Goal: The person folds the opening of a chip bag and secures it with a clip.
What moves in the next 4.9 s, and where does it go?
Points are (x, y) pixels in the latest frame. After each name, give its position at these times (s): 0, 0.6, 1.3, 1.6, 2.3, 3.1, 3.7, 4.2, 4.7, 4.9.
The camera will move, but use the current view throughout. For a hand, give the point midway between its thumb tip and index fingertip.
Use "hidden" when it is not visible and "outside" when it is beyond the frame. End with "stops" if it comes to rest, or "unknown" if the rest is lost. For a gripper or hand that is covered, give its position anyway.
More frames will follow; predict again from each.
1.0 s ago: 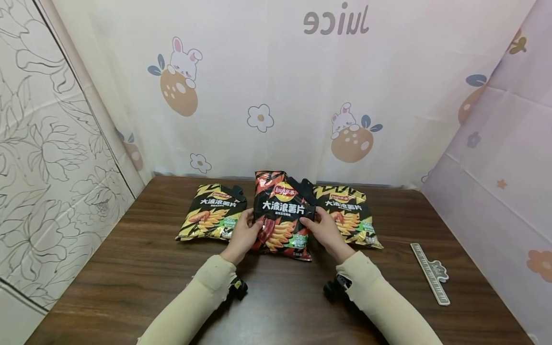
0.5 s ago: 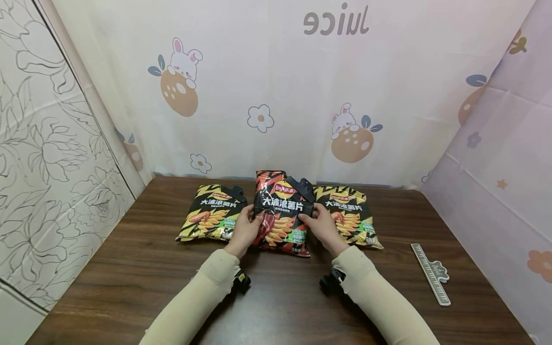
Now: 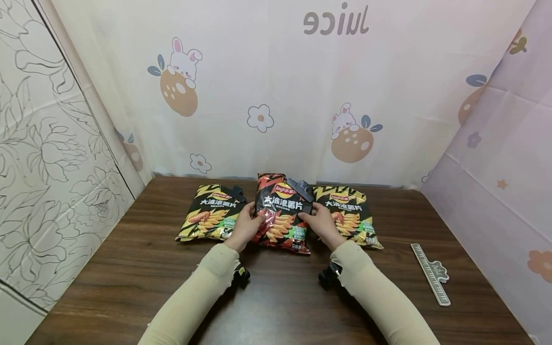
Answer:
left hand: (268, 208) (268, 209) (267, 209) (269, 210) (268, 208) (296, 207) (318, 213) (332, 214) (337, 214) (337, 215)
right hand: (312, 209) (313, 207) (310, 209) (309, 210) (312, 207) (340, 199) (371, 199) (379, 203) (383, 207) (382, 209)

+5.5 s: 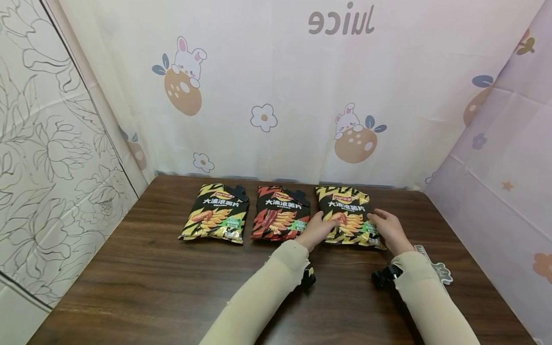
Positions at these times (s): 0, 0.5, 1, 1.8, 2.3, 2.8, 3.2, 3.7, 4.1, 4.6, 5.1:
yellow and black chip bag: (348, 217) (348, 216) (349, 216) (352, 218) (354, 221) (355, 223) (355, 224) (353, 227) (351, 230) (346, 234) (338, 237)
left hand: (340, 216) (339, 214) (338, 215) (340, 218) (340, 222) (340, 224) (339, 225) (339, 227) (335, 228) (330, 229) (320, 228)

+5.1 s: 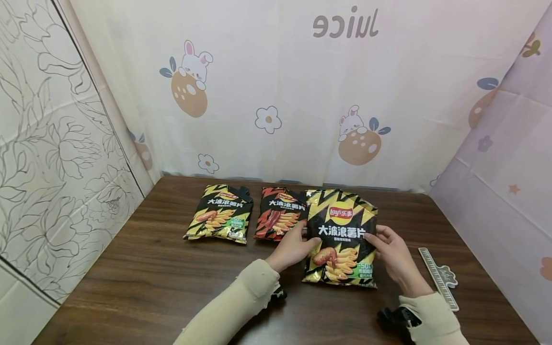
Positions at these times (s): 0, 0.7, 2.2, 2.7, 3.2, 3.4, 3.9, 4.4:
yellow and black chip bag: (341, 238) (329, 240) (303, 241) (299, 240) stops
left hand: (323, 229) (311, 231) (287, 223) (285, 221) stops
right hand: (375, 230) (363, 232) (337, 235) (334, 234) (333, 233) (335, 229) (344, 214) (343, 213)

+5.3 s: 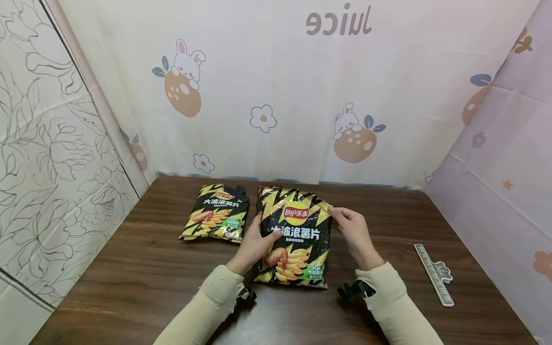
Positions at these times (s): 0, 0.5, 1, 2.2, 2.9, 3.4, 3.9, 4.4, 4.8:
left hand: (279, 221) (278, 219) (273, 206) (308, 179) (317, 195) stops

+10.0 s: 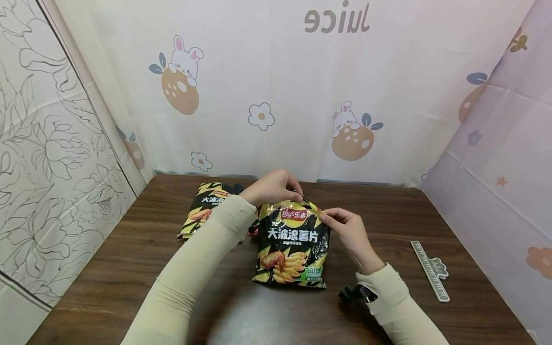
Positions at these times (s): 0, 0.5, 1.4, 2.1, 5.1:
right hand: (329, 215) (328, 216) (367, 213) (413, 219) (443, 264)

